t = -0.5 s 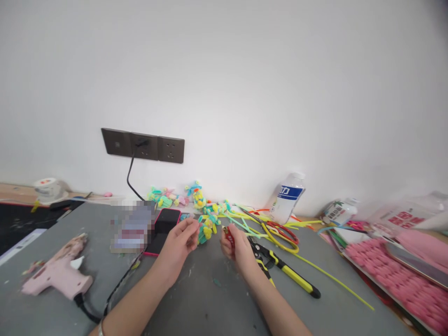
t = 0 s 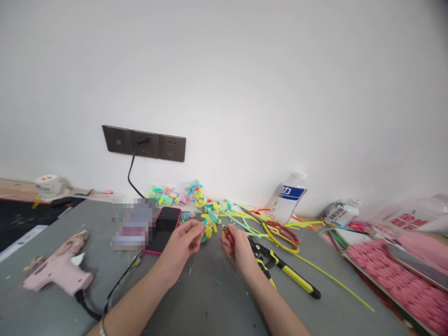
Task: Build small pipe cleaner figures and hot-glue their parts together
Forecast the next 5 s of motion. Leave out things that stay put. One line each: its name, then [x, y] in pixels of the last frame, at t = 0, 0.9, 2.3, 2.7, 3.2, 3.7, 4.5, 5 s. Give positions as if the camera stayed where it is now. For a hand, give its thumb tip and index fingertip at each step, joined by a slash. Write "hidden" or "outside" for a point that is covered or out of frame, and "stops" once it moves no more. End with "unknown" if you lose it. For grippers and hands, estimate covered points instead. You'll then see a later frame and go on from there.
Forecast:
red lighter: [230, 238] [228, 237] [181, 221] stops
short teal pipe cleaner piece: [205, 223] [199, 218] [180, 203] [183, 207] [196, 215] [197, 216] [212, 247] [212, 247]
left hand: [206, 223]/[199, 236] [201, 219]/[196, 231] [181, 206]/[179, 214] [185, 207]/[184, 219] [196, 217]/[192, 225] [196, 217]/[197, 224] [200, 242]/[201, 229] [203, 228]/[197, 219]
right hand: [227, 221]/[229, 245] [228, 221]/[228, 246] [204, 201]/[196, 202] [213, 201]/[208, 196] [216, 214]/[218, 224] [198, 216]/[199, 218] [210, 233]/[218, 241] [209, 218]/[215, 231]

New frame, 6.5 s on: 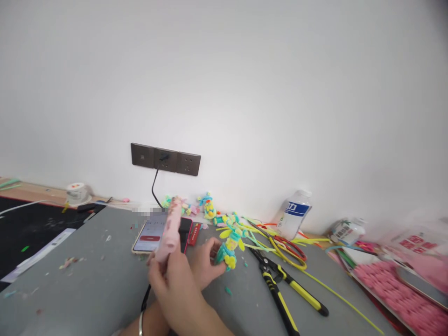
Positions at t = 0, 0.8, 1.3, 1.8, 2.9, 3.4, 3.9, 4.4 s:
yellow and teal pipe cleaner figure: [230, 244] [221, 252] [209, 216] [213, 221] stops
pink hot glue gun: [170, 233] [245, 215] [257, 242] [251, 241] [252, 242] [252, 242] [253, 244] [249, 246]
left hand: [227, 264]/[227, 253] [214, 287]/[225, 260] [212, 231]/[208, 224] [216, 236]/[213, 226] [216, 238]/[212, 227] stops
right hand: [153, 259]/[158, 238] [237, 232]/[230, 232] [253, 253]/[237, 250] [249, 257]/[235, 259] [249, 256]/[237, 265] [249, 256]/[242, 278] [249, 258]/[234, 263] [245, 259]/[233, 262]

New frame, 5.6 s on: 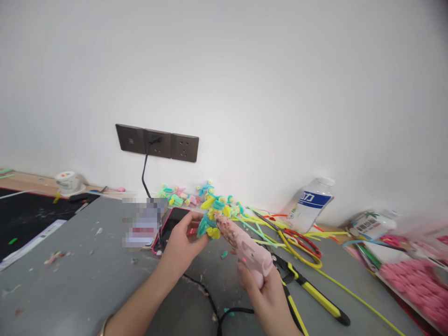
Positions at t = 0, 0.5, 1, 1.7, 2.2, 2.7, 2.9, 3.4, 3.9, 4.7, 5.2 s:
yellow and teal pipe cleaner figure: [214, 218] [212, 217] [210, 214] [209, 209] [205, 206] [207, 210] [209, 212] [210, 217] [213, 219] [217, 227] [218, 227]
pink hot glue gun: [248, 248] [201, 245] [137, 240] [70, 280] [75, 284] stops
short teal pipe cleaner piece: [225, 255] [225, 255] [225, 255] [225, 255] [223, 250] [222, 222] [224, 222] [235, 219] [227, 227] hidden hidden

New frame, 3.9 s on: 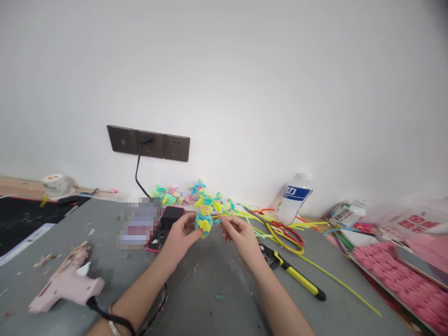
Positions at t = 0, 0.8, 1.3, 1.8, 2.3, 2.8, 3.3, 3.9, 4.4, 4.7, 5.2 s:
yellow and teal pipe cleaner figure: [205, 215] [209, 222] stops
left hand: [207, 228]/[204, 218] [212, 239]/[210, 223] [214, 239]/[212, 224] [213, 240]/[212, 223] [214, 242]/[211, 223] [213, 239]/[212, 222] [213, 240]/[211, 223] [212, 240]/[210, 222] [212, 239]/[210, 224] [213, 239]/[210, 224] [212, 239]/[207, 229]

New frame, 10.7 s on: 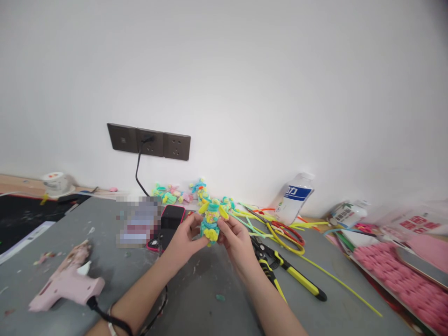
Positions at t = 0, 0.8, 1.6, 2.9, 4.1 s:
yellow and teal pipe cleaner figure: [211, 221] [212, 221] [213, 221] [208, 215] [201, 209]
left hand: [212, 236]/[208, 228] [213, 238]/[207, 229] [212, 238]/[208, 228] [210, 231]/[205, 220] [207, 224]/[204, 213]
right hand: [219, 220]/[217, 224] [219, 220]/[218, 224] [219, 221]/[217, 224] [228, 215]/[223, 225] [218, 222]/[223, 225]

